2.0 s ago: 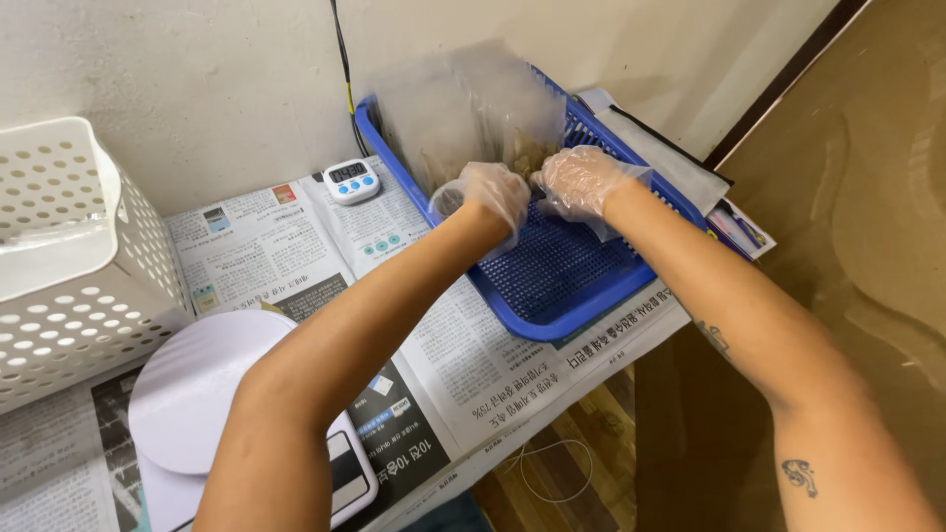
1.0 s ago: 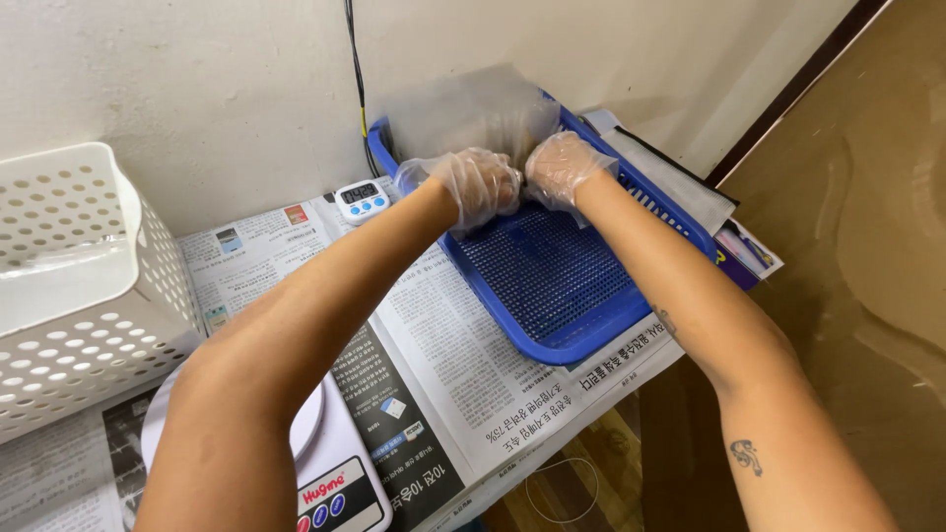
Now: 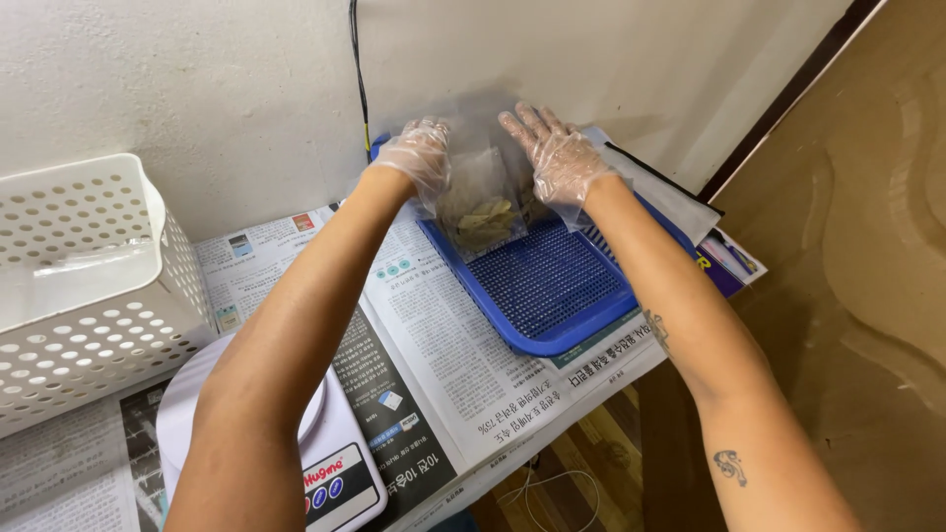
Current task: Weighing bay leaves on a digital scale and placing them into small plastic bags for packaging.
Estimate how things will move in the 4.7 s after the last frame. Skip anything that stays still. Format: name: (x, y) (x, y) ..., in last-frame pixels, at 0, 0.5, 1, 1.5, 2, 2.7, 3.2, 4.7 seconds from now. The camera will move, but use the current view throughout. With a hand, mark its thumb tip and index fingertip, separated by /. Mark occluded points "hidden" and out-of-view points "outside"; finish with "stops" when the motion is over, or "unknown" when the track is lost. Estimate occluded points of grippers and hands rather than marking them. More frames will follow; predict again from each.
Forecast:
left hand: (448, 173)/(442, 132) (496, 187)/(473, 121) (472, 212)/(459, 115) (482, 203)/(467, 126) (477, 211)/(456, 130) (473, 189)/(440, 117) (512, 181)/(464, 98) (476, 226)/(465, 141)
right hand: (550, 180)/(506, 115) (545, 178)/(502, 115) (564, 158)/(548, 115) (497, 233)/(517, 208) (547, 195)/(553, 188) (552, 139)/(549, 119) (498, 110)/(484, 82) (494, 265)/(493, 211)

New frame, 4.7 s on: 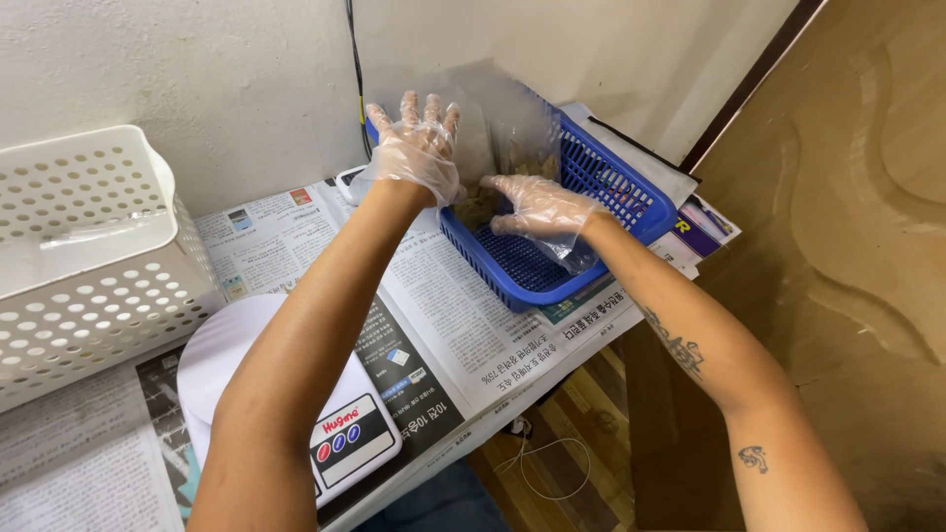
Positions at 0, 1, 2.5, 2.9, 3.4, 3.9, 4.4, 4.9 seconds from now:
stack of clear bags filled with bay leaves: (491, 145) (473, 126) (488, 136) (437, 149) stops
left hand: (468, 189)/(455, 107) (508, 188)/(511, 183) (485, 172)/(479, 119) (507, 176)/(516, 153) (222, 216)/(212, 253) (71, 243)/(77, 226) (88, 243)/(76, 231) (74, 214)/(75, 210)
right hand: (487, 226)/(483, 177) (525, 210)/(520, 181) (535, 166)/(513, 111) (529, 159)/(526, 133) (360, 212)/(399, 223) (111, 210)/(90, 186) (106, 242)/(118, 233) (104, 199)/(103, 200)

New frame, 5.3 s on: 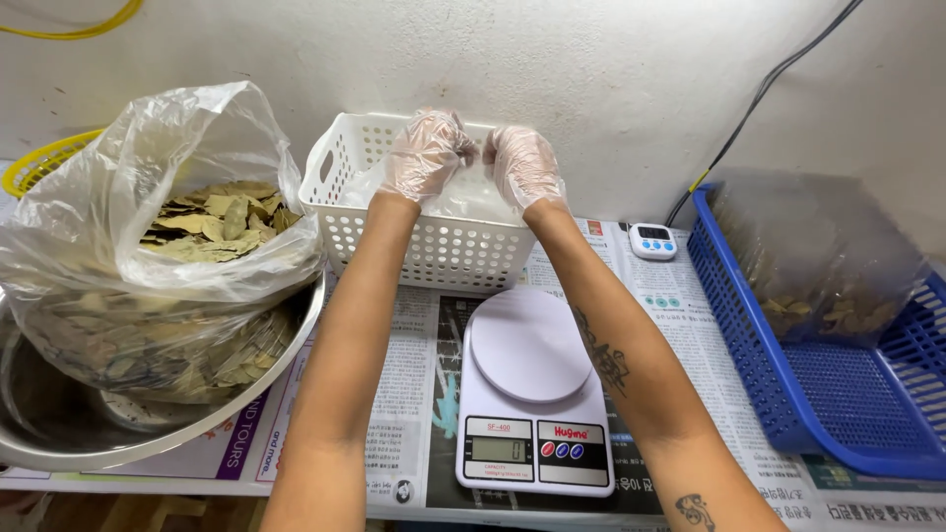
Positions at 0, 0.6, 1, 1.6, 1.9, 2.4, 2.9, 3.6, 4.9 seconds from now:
small empty clear plastic bag: (470, 183) (473, 174) (528, 203) (532, 313) (535, 313) (531, 265) (527, 248) (533, 296) (548, 302)
left hand: (473, 151)/(467, 149) (463, 125)/(461, 132) (487, 147)/(493, 161) (518, 269)/(515, 265) (519, 267)/(520, 276) (496, 254)/(493, 267) (500, 247)/(487, 265) (519, 266)/(500, 230) (543, 305)/(537, 257)
right hand: (488, 175)/(486, 168) (481, 167)/(491, 141) (578, 184)/(579, 174) (552, 288)/(554, 280) (557, 278)/(557, 280) (640, 256)/(604, 253) (567, 277)/(596, 247) (578, 274)/(580, 271) (669, 275)/(540, 264)

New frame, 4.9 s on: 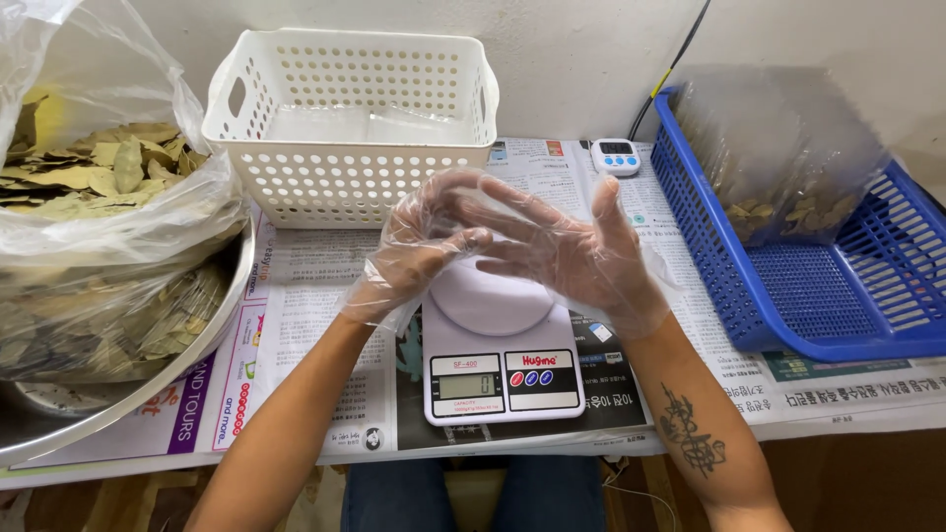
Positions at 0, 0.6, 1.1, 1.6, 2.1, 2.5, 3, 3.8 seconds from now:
small empty clear plastic bag: (495, 229) (495, 235) (496, 225) (511, 247) (504, 251) (478, 236) (471, 243) (382, 229)
left hand: (492, 233)/(482, 180) (506, 252)/(495, 187) (495, 288)/(510, 182) (492, 286)/(539, 204) (499, 274)/(533, 211) (462, 236)/(504, 177) (460, 234)/(514, 192) (406, 252)/(364, 192)
right hand: (621, 181)/(482, 185) (615, 190)/(470, 196) (622, 172)/(485, 181) (589, 192)/(469, 205) (602, 187)/(464, 207) (598, 185)/(455, 210) (589, 196)/(456, 208) (442, 189)/(434, 175)

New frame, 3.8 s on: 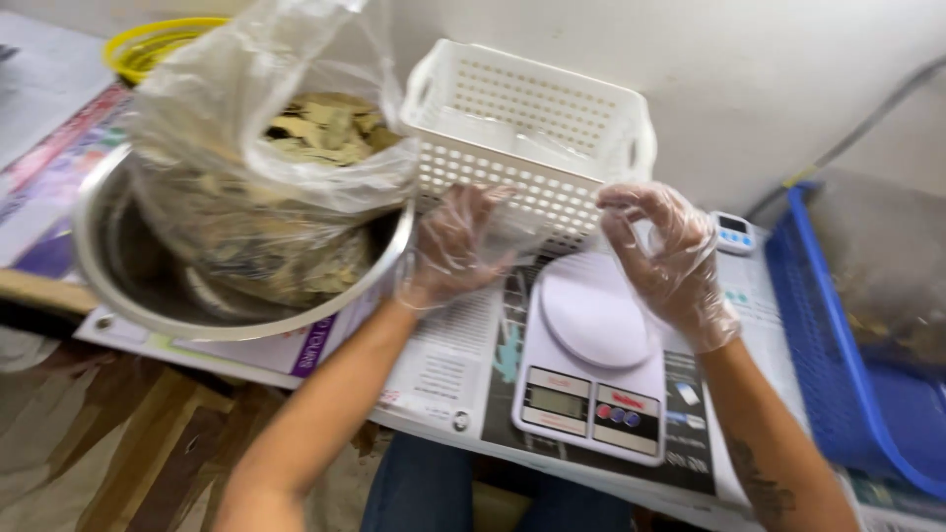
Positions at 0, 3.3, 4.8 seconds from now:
small empty clear plastic bag: (506, 233) (488, 214) (609, 237)
handful of dried bay leaves: hidden (608, 230) (625, 290)
left hand: (518, 261)/(502, 197) (504, 230)/(506, 181) (615, 257)/(631, 219)
right hand: (600, 215)/(596, 201) (581, 232)/(606, 204) (635, 278)/(657, 253)

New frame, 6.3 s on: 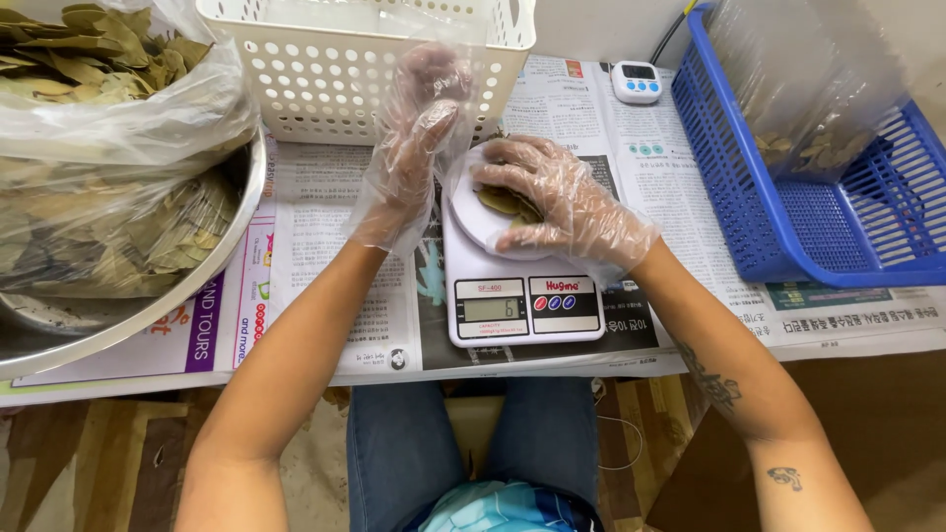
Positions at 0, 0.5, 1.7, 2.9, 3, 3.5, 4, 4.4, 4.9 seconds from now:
small empty clear plastic bag: (436, 81) (434, 87) (468, 116) (474, 117) (474, 119) (482, 126) stops
left hand: (451, 106)/(453, 63) (444, 107)/(449, 66) (478, 141)/(427, 70) (485, 134)/(464, 91) (485, 134)/(453, 107) (495, 143)/(466, 105) (489, 149)/(440, 137) (494, 149)/(461, 100) (495, 140)/(474, 93)
right hand: (496, 246)/(474, 173) (513, 184)/(501, 140) (645, 119)/(605, 129) (593, 133)/(588, 126) (591, 137)/(585, 130) (551, 202)/(542, 148) (549, 204)/(533, 148) (546, 212)/(535, 151) (539, 196)/(515, 140)

